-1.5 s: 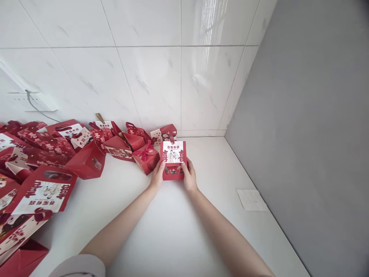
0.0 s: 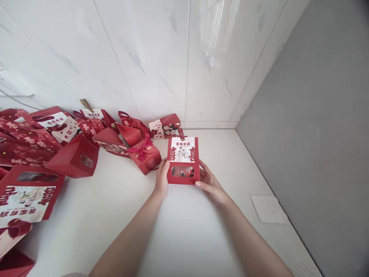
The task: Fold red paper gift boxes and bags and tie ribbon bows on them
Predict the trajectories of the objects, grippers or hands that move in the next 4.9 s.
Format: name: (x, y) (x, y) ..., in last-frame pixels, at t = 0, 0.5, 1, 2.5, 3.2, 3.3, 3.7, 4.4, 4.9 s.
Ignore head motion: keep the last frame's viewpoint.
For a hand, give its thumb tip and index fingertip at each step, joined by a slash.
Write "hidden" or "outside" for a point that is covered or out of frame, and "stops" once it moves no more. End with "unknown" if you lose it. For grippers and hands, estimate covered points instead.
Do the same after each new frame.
left hand: (168, 162)/(173, 158) (168, 162)/(173, 158) (170, 163)/(174, 159) (170, 162)/(174, 159) (170, 162)/(174, 159) (170, 162)/(174, 159) (170, 162)/(174, 159) (164, 159)/(175, 158) (169, 165)/(180, 164)
right hand: (198, 182)/(197, 158) (197, 181)/(196, 158) (199, 175)/(196, 160) (199, 174)/(196, 159) (199, 173)/(196, 159) (199, 173)/(196, 159) (200, 173)/(196, 159) (202, 173)/(201, 155) (201, 172)/(193, 165)

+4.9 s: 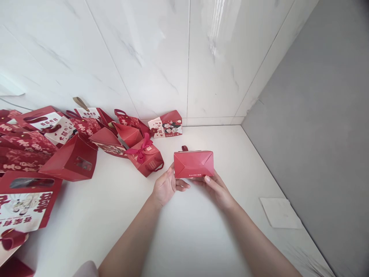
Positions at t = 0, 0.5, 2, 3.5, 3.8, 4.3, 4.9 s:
red gift box with white label and window: (194, 164) (194, 163) (190, 164) (195, 174) (199, 173) (202, 177) (202, 177)
left hand: (171, 167)/(182, 165) (173, 168)/(181, 159) (169, 163)/(185, 163) (194, 183)/(186, 168) (194, 182)/(188, 166) (196, 187)/(191, 170) (196, 185)/(191, 172)
right hand: (206, 175)/(197, 167) (205, 175)/(199, 166) (210, 169)/(203, 158) (206, 170)/(196, 156) (225, 166)/(211, 157) (233, 168)/(223, 167) (223, 168)/(215, 164)

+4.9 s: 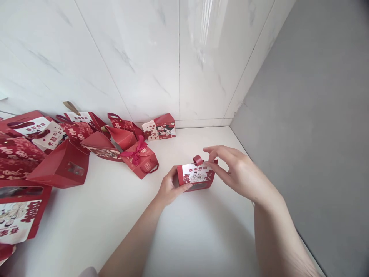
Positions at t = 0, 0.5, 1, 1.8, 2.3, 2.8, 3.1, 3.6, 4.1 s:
left hand: (190, 184)/(185, 171) (191, 184)/(185, 171) (191, 185)/(186, 172) (191, 185)/(186, 171) (191, 185)/(187, 171) (192, 185)/(186, 172) (192, 185)/(187, 171) (192, 185)/(187, 169) (196, 196)/(188, 171)
right hand: (213, 164)/(206, 162) (209, 165)/(202, 154) (207, 163)/(205, 169) (202, 161)/(201, 168) (207, 159)/(196, 158) (206, 161)/(194, 157) (208, 160)/(193, 156) (216, 156)/(203, 160) (215, 152)/(211, 151)

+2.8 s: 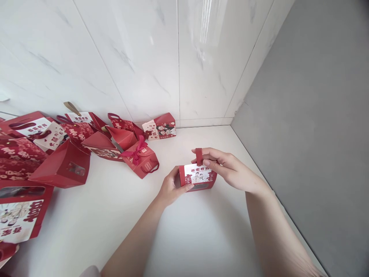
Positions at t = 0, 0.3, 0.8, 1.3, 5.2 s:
small red box with ribbon bow: (140, 159) (140, 159) (140, 159) (140, 159) (153, 177)
left hand: (192, 185)/(187, 171) (192, 184)/(187, 171) (192, 185)/(187, 169) (196, 196)/(188, 170) (152, 196)/(151, 158)
right hand: (206, 160)/(194, 157) (208, 160)/(193, 156) (216, 155)/(203, 159) (215, 152)/(211, 151) unknown

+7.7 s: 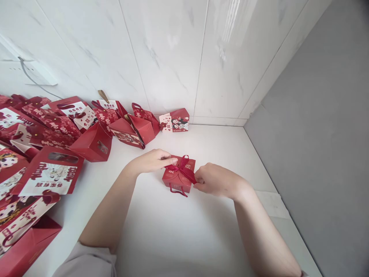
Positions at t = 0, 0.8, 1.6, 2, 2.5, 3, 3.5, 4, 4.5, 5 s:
small red box with ribbon bow: (179, 174) (182, 177) (185, 178) stops
left hand: (179, 161)/(166, 168) (184, 178)/(172, 169) (188, 177)/(175, 169) (186, 176)/(179, 163) (179, 181)/(177, 197) (174, 184)/(172, 193) (171, 184)/(162, 192) (174, 184)/(170, 195) (174, 184)/(171, 194) (172, 185)/(169, 198)
right hand: (201, 185)/(210, 184) (201, 168)/(193, 167) (201, 172)/(199, 174) (201, 176)/(202, 179) (199, 175)/(197, 177) (200, 171)/(201, 177) (199, 171)/(200, 175) (198, 162)/(201, 171) (201, 163)/(197, 167) (197, 168)/(192, 168)

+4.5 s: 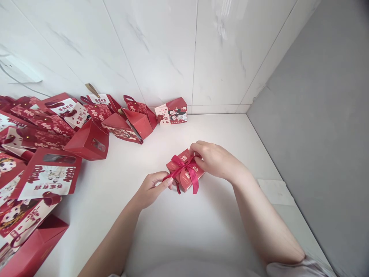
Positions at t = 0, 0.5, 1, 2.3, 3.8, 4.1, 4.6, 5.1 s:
left hand: (173, 179)/(171, 190) (171, 180)/(168, 193) (171, 173)/(172, 185) (172, 178)/(173, 186) (171, 179)/(169, 167) (165, 177)/(169, 175) (168, 174)/(165, 186) (170, 175)/(165, 188)
right hand: (200, 156)/(196, 160) (195, 162)/(190, 162) (194, 157)/(181, 152) (193, 175)/(196, 154) (189, 180)/(185, 164) (191, 177)/(188, 161) (193, 174)/(192, 156) (190, 177)/(188, 160)

